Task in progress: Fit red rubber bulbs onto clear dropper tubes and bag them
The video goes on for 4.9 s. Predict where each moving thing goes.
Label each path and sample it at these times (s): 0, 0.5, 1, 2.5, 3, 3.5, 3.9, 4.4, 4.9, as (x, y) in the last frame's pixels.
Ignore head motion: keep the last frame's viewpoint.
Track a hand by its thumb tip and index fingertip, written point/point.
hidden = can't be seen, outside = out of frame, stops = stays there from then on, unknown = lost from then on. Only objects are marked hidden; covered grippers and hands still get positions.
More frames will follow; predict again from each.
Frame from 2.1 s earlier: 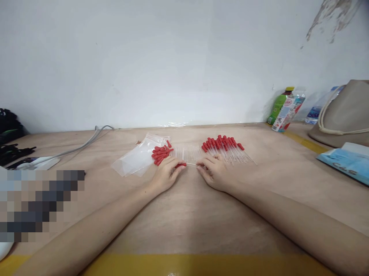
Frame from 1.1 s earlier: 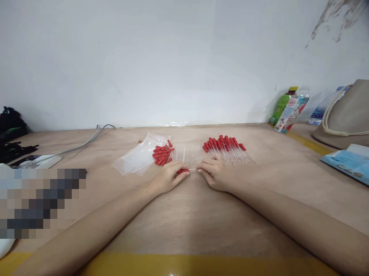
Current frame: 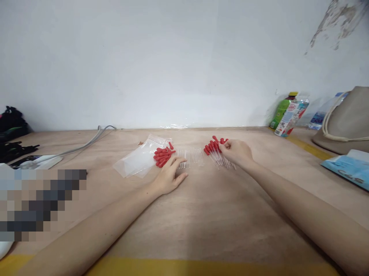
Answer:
red rubber bulb: hidden hidden hidden (187, 179) (186, 171) (187, 173) (187, 177) stops
clear dropper tube: hidden hidden hidden (211, 160) (203, 170) (201, 173) (200, 175) (199, 178) (197, 178)
left hand: (185, 173)/(188, 160) (186, 173)/(189, 164) (184, 171)/(186, 163) (183, 180)/(185, 177) (187, 173)/(188, 172) (188, 174)/(190, 173) (190, 178)/(192, 179) (192, 181)/(193, 180) (192, 181)/(193, 179)
right hand: (221, 146)/(222, 153) (220, 150)/(221, 157) (217, 148)/(222, 157) (216, 165)/(210, 162) (208, 172)/(205, 173) (206, 175)/(201, 174) (206, 175)/(202, 176) (202, 178)/(204, 184) (200, 178)/(202, 187)

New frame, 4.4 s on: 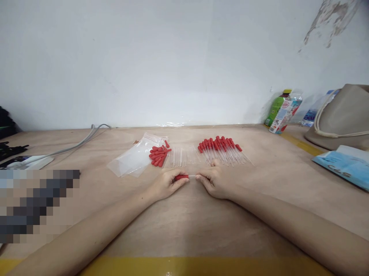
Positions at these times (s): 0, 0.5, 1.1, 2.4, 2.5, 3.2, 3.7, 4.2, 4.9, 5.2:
red rubber bulb: (183, 176) (183, 176) (221, 140) hidden hidden hidden hidden hidden hidden hidden
red rubber bulb: (167, 143) (167, 143) (167, 143) (164, 141) (166, 143) (177, 158) (179, 167) (180, 173) stops
clear dropper tube: hidden hidden hidden (200, 165) (200, 165) (201, 164) (194, 170) (194, 174) stops
left hand: (188, 179)/(188, 178) (188, 179)/(189, 177) (185, 177)/(187, 167) (167, 143)/(163, 143) (167, 142)/(161, 141) (179, 157)/(177, 156) (180, 170)/(183, 168) (181, 174)/(184, 174) (185, 177)/(186, 176) (185, 177)/(186, 175)
right hand: (198, 176)/(200, 183) (196, 177)/(198, 185) (219, 146)/(222, 152) (206, 167)/(205, 166) (206, 167)/(200, 163) (205, 168)/(200, 164) (200, 173)/(194, 170) (197, 175)/(190, 174) (200, 176)/(196, 175) (201, 174)/(199, 174)

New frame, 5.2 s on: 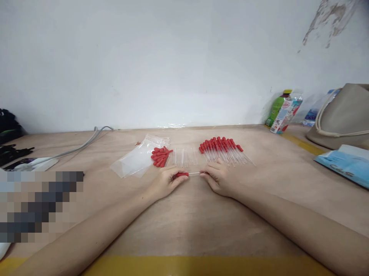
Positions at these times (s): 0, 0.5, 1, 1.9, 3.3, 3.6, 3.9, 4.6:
red rubber bulb: (183, 175) (183, 178) (184, 176) (198, 147) stops
red rubber bulb: hidden hidden hidden hidden (156, 161) (177, 176) (179, 174) (181, 174)
clear dropper tube: hidden hidden hidden hidden (191, 177) (199, 169) (198, 170) (194, 174)
left hand: (187, 177)/(188, 175) (189, 180)/(189, 179) (187, 178)/(188, 172) (179, 171)/(176, 158) (162, 158)/(162, 160) (179, 174)/(179, 174) (181, 175)/(181, 173) (184, 175)/(185, 174)
right hand: (203, 174)/(201, 175) (199, 177)/(202, 183) (200, 178)/(202, 182) (200, 151)/(203, 156) (192, 181)/(195, 175) (202, 170)/(202, 172) (202, 171)/(197, 169) (197, 175)/(191, 174)

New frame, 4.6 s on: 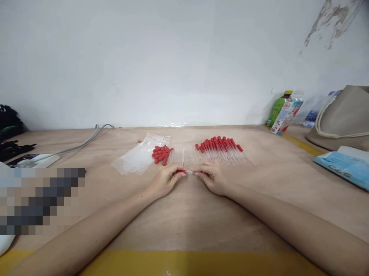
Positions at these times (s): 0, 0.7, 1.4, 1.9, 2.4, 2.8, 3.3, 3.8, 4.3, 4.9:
red rubber bulb: (181, 172) (182, 176) (185, 166) (199, 143) hidden hidden hidden hidden hidden hidden
red rubber bulb: hidden hidden hidden hidden hidden (162, 160) (165, 161) (170, 161) (174, 163) (180, 166)
clear dropper tube: hidden hidden hidden hidden hidden (179, 158) (174, 169) (185, 176) (194, 170) (194, 168)
left hand: (184, 173)/(186, 173) (187, 178)/(188, 177) (181, 173)/(181, 167) (169, 167)/(163, 169) (164, 167)/(161, 170) (167, 161)/(164, 162) (163, 162)/(161, 163) (170, 164)/(169, 163) (172, 167)/(175, 160) (181, 169)/(185, 167)
right hand: (197, 173)/(191, 172) (196, 175)/(196, 178) (198, 168)/(194, 171) (200, 148)/(203, 150) (196, 152)/(198, 153) (181, 155)/(184, 156) (174, 173)/(179, 175) (197, 180)/(200, 174) (197, 170)/(198, 172) (198, 170)/(195, 170)

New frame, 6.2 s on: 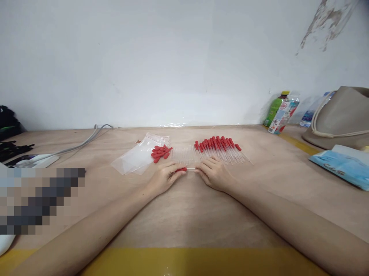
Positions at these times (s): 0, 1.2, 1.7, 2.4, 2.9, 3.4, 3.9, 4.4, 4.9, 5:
red rubber bulb: (182, 169) (202, 148) (204, 142) hidden hidden hidden hidden hidden hidden hidden
clear dropper tube: (194, 169) (211, 154) hidden hidden hidden hidden hidden hidden hidden hidden
red rubber bulb: hidden (166, 173) (170, 171) (173, 167) (173, 168) (173, 166) (176, 167) (180, 168) (182, 174) (182, 174)
clear dropper tube: hidden hidden hidden hidden (194, 154) (192, 157) (194, 178) (194, 170) (193, 174) (193, 174)
left hand: (185, 172)/(187, 168) (174, 173)/(167, 166) (174, 170)/(170, 171) (174, 169)/(175, 166) (176, 169)/(176, 169) (175, 168)/(176, 167) (178, 169)/(179, 167) (182, 171)/(186, 169) (185, 176)/(188, 177) (186, 176)/(188, 177)
right hand: (196, 171)/(196, 171) (209, 150)/(209, 155) (208, 147)/(206, 145) (197, 152)/(199, 154) (196, 152)/(199, 157) (194, 158)/(199, 162) (194, 181)/(197, 176) (196, 170)/(196, 172) (195, 173)/(194, 176) (196, 173)/(195, 176)

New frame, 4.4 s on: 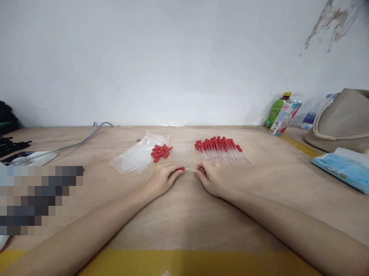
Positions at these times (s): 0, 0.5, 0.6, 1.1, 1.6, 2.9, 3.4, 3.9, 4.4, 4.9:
red rubber bulb: (180, 169) (182, 175) (182, 175) (180, 173) (180, 178) (197, 146) hidden hidden hidden hidden
red rubber bulb: hidden hidden hidden hidden hidden hidden (156, 156) (158, 153) (178, 171) (181, 167)
clear dropper tube: hidden hidden hidden hidden hidden hidden hidden (208, 158) (197, 169) (195, 169)
left hand: (182, 171)/(186, 170) (185, 177)/(188, 177) (186, 177)/(188, 178) (185, 175)/(186, 174) (187, 180)/(187, 180) (167, 158)/(166, 154) (159, 157)/(158, 155) (162, 155)/(163, 150) (182, 171)/(184, 171) (181, 169)/(184, 168)
right hand: (196, 171)/(196, 172) (195, 173)/(194, 177) (196, 173)/(195, 177) (197, 173)/(196, 174) (194, 177)/(197, 183) (197, 150)/(201, 155) (195, 153)/(195, 154) (210, 161)/(205, 159) (201, 171)/(201, 173) (200, 171)/(199, 174)

